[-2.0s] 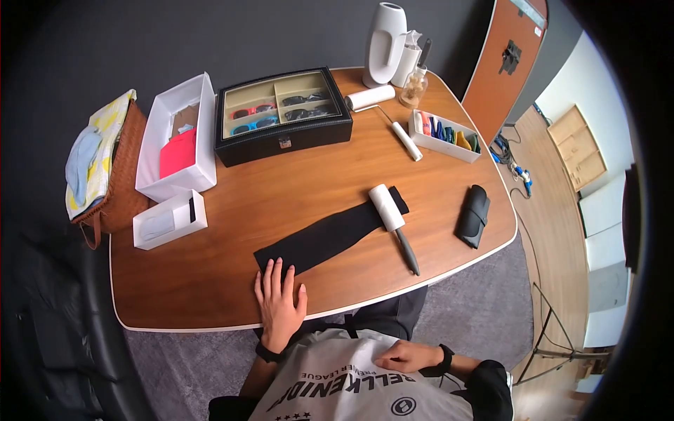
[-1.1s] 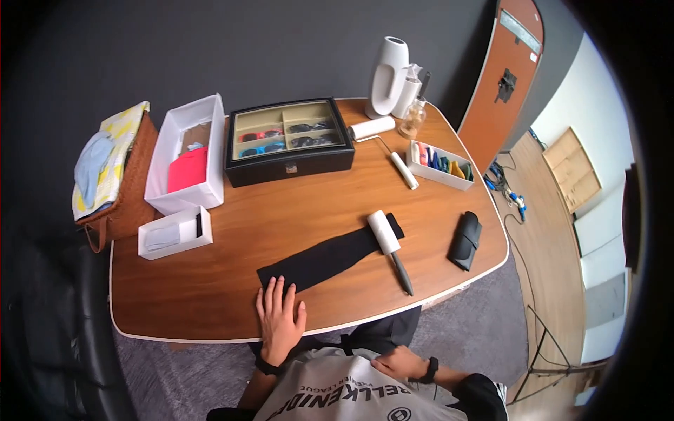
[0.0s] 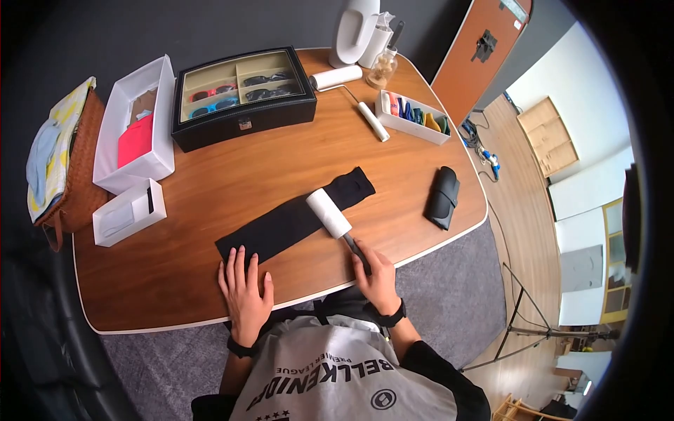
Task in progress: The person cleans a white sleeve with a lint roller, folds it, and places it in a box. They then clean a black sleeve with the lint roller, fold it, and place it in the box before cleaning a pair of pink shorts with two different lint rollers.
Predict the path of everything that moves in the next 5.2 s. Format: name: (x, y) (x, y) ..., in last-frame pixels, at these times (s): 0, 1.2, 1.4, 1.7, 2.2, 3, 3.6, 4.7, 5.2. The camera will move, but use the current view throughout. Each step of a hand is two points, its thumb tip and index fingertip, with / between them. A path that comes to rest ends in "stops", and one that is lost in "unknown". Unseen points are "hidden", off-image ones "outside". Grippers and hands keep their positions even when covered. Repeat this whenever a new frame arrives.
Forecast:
lint roller with gray handle: (339, 228) (381, 198) (389, 196) (321, 238) (384, 200) (284, 241) (260, 254) (290, 236) (216, 242)
right hand: (357, 257)/(358, 241) (386, 227)/(390, 216) (394, 226)/(398, 215) (343, 264)/(345, 251) (389, 230)/(393, 218) (318, 274)/(322, 253) (323, 242)/(329, 210) unknown

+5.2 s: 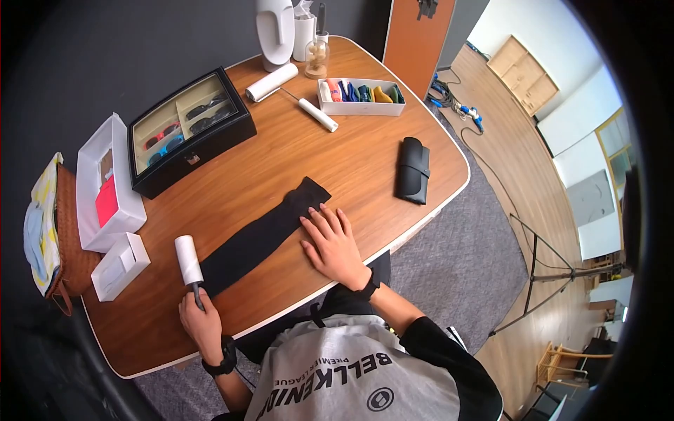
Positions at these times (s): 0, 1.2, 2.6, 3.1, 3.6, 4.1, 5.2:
lint roller with gray handle: (193, 276) (229, 280) (209, 304) (193, 294) (249, 284) (181, 316) (211, 310)
black arm sleeve: hidden (266, 246) (260, 255) (256, 250) (262, 248) hidden (252, 253)
left hand: (202, 290)/(202, 299) (235, 301)/(233, 305) (217, 324)/(215, 325) (202, 313)/(201, 315) (250, 306)/(246, 307) (193, 333)/(192, 332) (218, 329)/(216, 328)

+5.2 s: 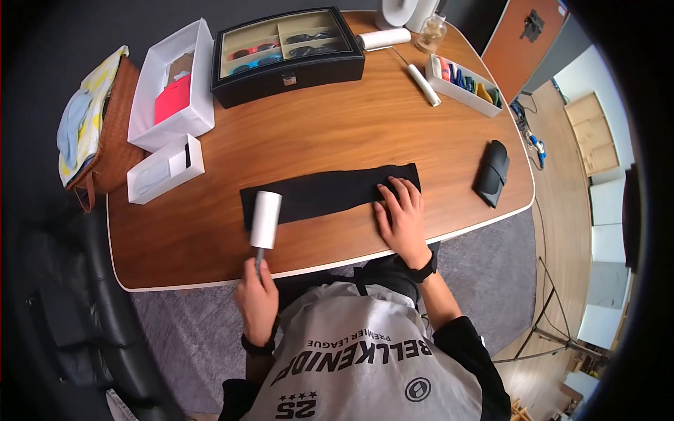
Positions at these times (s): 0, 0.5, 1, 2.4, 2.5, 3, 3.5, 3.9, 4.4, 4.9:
lint roller with gray handle: (262, 240) (307, 229) (216, 241) (263, 232) (296, 233) (214, 247) (215, 250) (282, 235) (306, 237) (337, 224)
left hand: (263, 263)/(259, 261) (300, 253)/(294, 250) (226, 262)/(223, 261) (265, 257)/(260, 254) (291, 257)/(284, 253) (223, 267)/(219, 265) (225, 272)/(220, 269) (287, 261)/(291, 256) (324, 260)/(321, 233) (289, 234)/(280, 215)

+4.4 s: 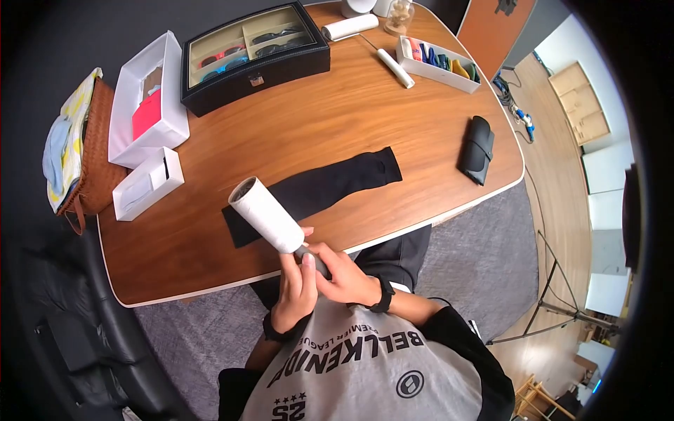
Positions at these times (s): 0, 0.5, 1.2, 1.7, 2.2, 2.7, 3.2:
lint roller with gray handle: (284, 236) (316, 219) (421, 170) (364, 209) (353, 206) (411, 186) (416, 208)
left hand: (305, 257)/(299, 230) (270, 234)/(259, 216) (267, 233)/(256, 213) (273, 235)/(265, 215) stops
right hand: (308, 273)/(305, 255) (334, 254)/(337, 235) (422, 206)/(428, 181) (382, 242)/(380, 220) (373, 243)/(370, 219) (417, 224)/(419, 198) (429, 242)/(427, 217)

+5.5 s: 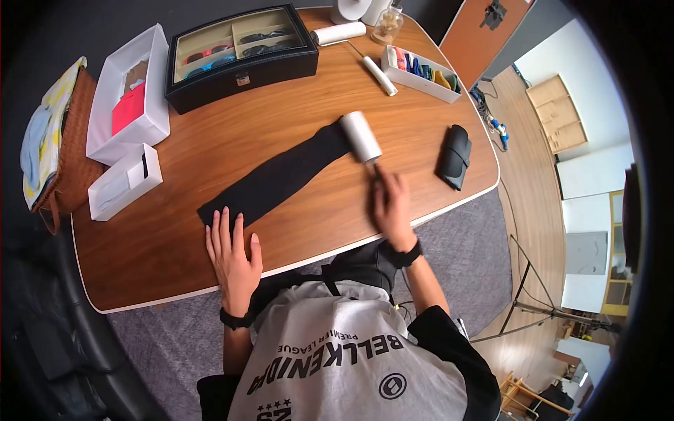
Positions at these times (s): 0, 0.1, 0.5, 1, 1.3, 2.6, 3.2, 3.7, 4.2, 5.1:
lint roller with gray handle: (369, 153) (397, 144) (356, 163) (308, 185) (389, 143) (378, 151) (304, 188) (304, 186) (372, 153) (387, 147)
right hand: (379, 188)/(377, 167) (400, 174)/(401, 156) (367, 197)/(368, 178) (333, 216)/(328, 196) (392, 173)/(394, 157) (386, 182)/(387, 165) (324, 221)/(321, 198) (327, 217)/(324, 198) (381, 186)/(384, 170) (394, 178)/(396, 164)

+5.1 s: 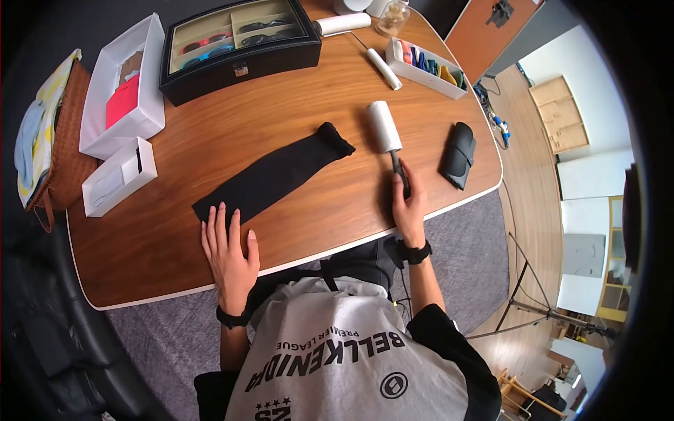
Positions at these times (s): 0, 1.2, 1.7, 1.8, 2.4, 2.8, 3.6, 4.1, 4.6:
lint roller with gray handle: (391, 143) (306, 178) (306, 173) (340, 157) (295, 186) (297, 183) (355, 151) (344, 161) (373, 148)
black arm sleeve: hidden (243, 189) (245, 189) (247, 189) (248, 190) (249, 192) (268, 184) (281, 176) hidden
right hand: (397, 176)/(399, 161) (329, 213)/(327, 192) (329, 208)/(326, 188) (354, 193)/(354, 174) (319, 220)/(317, 200) (318, 215)/(315, 196) (369, 183)/(369, 165) (357, 198)/(358, 179) (381, 181)/(382, 165)

